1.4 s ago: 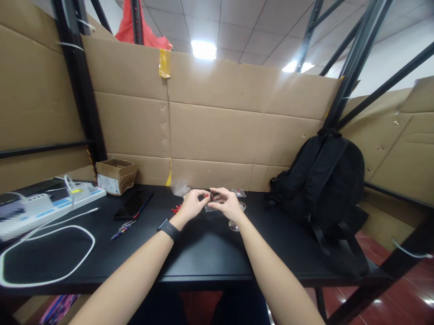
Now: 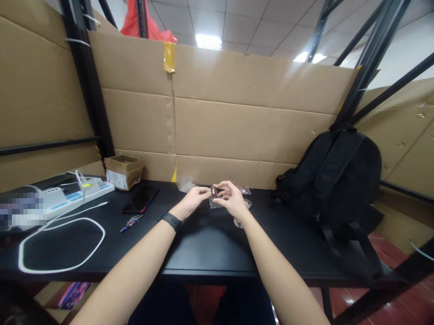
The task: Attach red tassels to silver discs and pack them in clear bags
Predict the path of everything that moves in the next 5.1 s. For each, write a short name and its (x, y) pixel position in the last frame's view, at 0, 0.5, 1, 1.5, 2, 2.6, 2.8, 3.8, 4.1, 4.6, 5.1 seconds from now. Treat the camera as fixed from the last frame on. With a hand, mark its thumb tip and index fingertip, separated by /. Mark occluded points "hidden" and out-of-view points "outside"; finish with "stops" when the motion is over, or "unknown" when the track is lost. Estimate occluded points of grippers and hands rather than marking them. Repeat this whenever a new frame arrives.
silver disc: (214, 191) (215, 190) (214, 191) (214, 192) (215, 191) (219, 196) (219, 199) (212, 196) (212, 200) (211, 191) (214, 192)
silver disc with red tassel: (238, 222) (238, 222) (238, 222) (238, 222) (238, 222) (238, 222) (238, 222) (239, 221) (230, 204) (224, 193) (217, 191)
right hand: (214, 201)/(219, 188) (214, 201)/(222, 189) (213, 201)/(222, 189) (212, 201)/(217, 189) (218, 192)/(216, 192) (220, 193)/(218, 194) (221, 192)/(219, 195) (241, 221)/(239, 219) (234, 203)/(234, 204) (228, 192)/(227, 193) (218, 192)/(218, 191)

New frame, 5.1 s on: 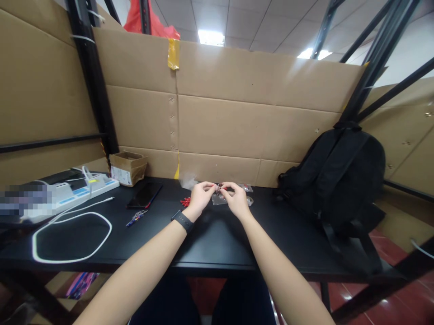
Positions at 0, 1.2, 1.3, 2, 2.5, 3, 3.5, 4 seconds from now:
silver disc: (217, 190) (238, 187) (236, 188) (230, 208) (226, 203) (222, 202) hidden hidden
silver disc with red tassel: (220, 189) (238, 187) (236, 188) (231, 208) (226, 203) (222, 202) hidden hidden
left hand: (218, 187)/(217, 187) (215, 206)/(225, 210) (217, 207)/(226, 210) (219, 208)/(219, 210) (220, 203)/(219, 206) (216, 203)/(221, 203) (214, 206)/(219, 198) (215, 207)/(218, 199)
right hand: (221, 190)/(221, 189) (236, 191)/(239, 185) (235, 195)/(237, 188) (231, 217)/(228, 206) (226, 211)/(225, 200) (226, 210)/(225, 201) (226, 207)/(226, 200) (229, 206)/(226, 199)

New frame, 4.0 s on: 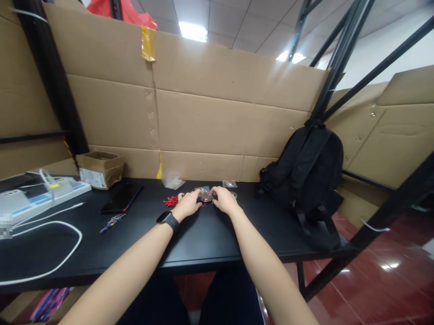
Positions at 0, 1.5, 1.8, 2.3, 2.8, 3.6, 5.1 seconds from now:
left hand: (200, 204)/(203, 195) (202, 207)/(209, 193) (202, 208)/(210, 192) (201, 199)/(203, 197) (199, 186)/(199, 186) (202, 202)/(205, 198) (205, 200)/(205, 201)
right hand: (214, 201)/(211, 195) (205, 201)/(208, 193) (204, 197)/(210, 191) (214, 193)/(211, 190) (211, 188)/(210, 190) (213, 201)/(211, 197) (219, 201)/(209, 200)

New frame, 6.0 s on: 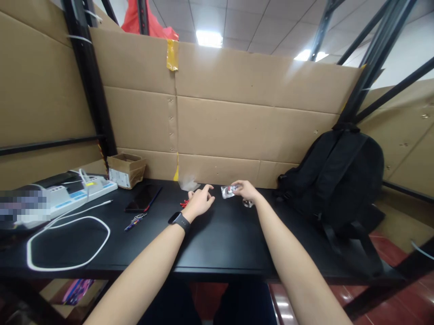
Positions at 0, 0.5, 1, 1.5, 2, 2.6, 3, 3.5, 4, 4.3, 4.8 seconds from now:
silver disc: hidden (249, 202) (249, 197) (249, 199) (248, 201) (228, 193) (223, 193) stops
small red tassel: hidden hidden hidden (193, 201) (202, 189) (220, 197) stops
left hand: (213, 198)/(214, 190) (197, 188)/(198, 184) (194, 201)/(192, 202) (194, 201)/(192, 202) (203, 190)/(202, 192) (222, 199)/(222, 196) (222, 196)/(223, 196) (221, 198)/(222, 197) (223, 197)/(223, 196) stops
right hand: (232, 194)/(231, 187) (238, 186)/(239, 182) (244, 204)/(244, 197) (247, 205)/(245, 198) (250, 206)/(247, 194) (232, 200)/(231, 185) (224, 201)/(226, 188) stops

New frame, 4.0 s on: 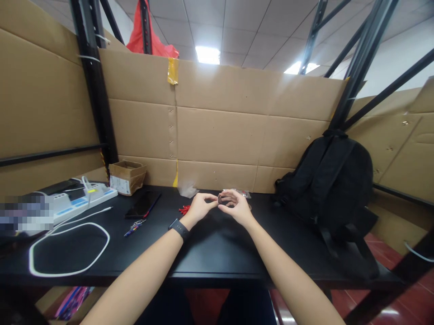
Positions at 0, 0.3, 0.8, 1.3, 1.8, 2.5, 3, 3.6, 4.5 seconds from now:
silver disc: (220, 199) (220, 199) (220, 199) (220, 199) (219, 199) (218, 203) (221, 210) stops
small red tassel: (217, 200) (217, 201) (217, 201) (217, 200) (217, 200) (216, 206) (220, 209) (218, 203) (220, 207)
left hand: (220, 202)/(220, 202) (220, 202)/(221, 202) (222, 203)/(221, 202) (223, 202)/(221, 202) (221, 201)/(221, 201) (216, 196)/(217, 197) (220, 211)/(221, 212) (218, 204)/(219, 206) (192, 205)/(192, 205)
right hand: (220, 207)/(223, 194) (220, 207)/(223, 195) (220, 207)/(223, 195) (220, 207)/(222, 196) (219, 205)/(220, 200) (223, 205)/(221, 206) (224, 205)/(223, 207) (246, 201)/(245, 199) (245, 211)/(245, 204)

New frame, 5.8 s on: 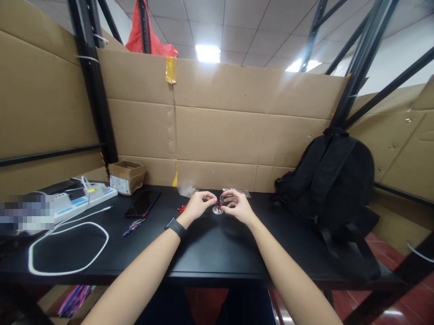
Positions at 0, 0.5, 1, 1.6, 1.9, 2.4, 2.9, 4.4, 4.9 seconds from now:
silver disc: (221, 200) (221, 200) (219, 200) (219, 198) (219, 201) (222, 204) (221, 210) (209, 212) (215, 204)
left hand: (218, 200)/(217, 201) (220, 203)/(220, 201) (218, 203)/(219, 203) (221, 203)/(219, 200) (219, 203)/(217, 200) (221, 206)/(223, 202) (219, 210)/(221, 212) (209, 207)/(209, 213) (213, 201)/(214, 203)
right hand: (222, 209)/(223, 196) (220, 210)/(222, 197) (218, 210)/(220, 197) (221, 203)/(220, 201) (221, 202)/(219, 202) (223, 202)/(222, 205) (223, 203)/(222, 206) (224, 207)/(222, 211) (227, 199)/(226, 203)

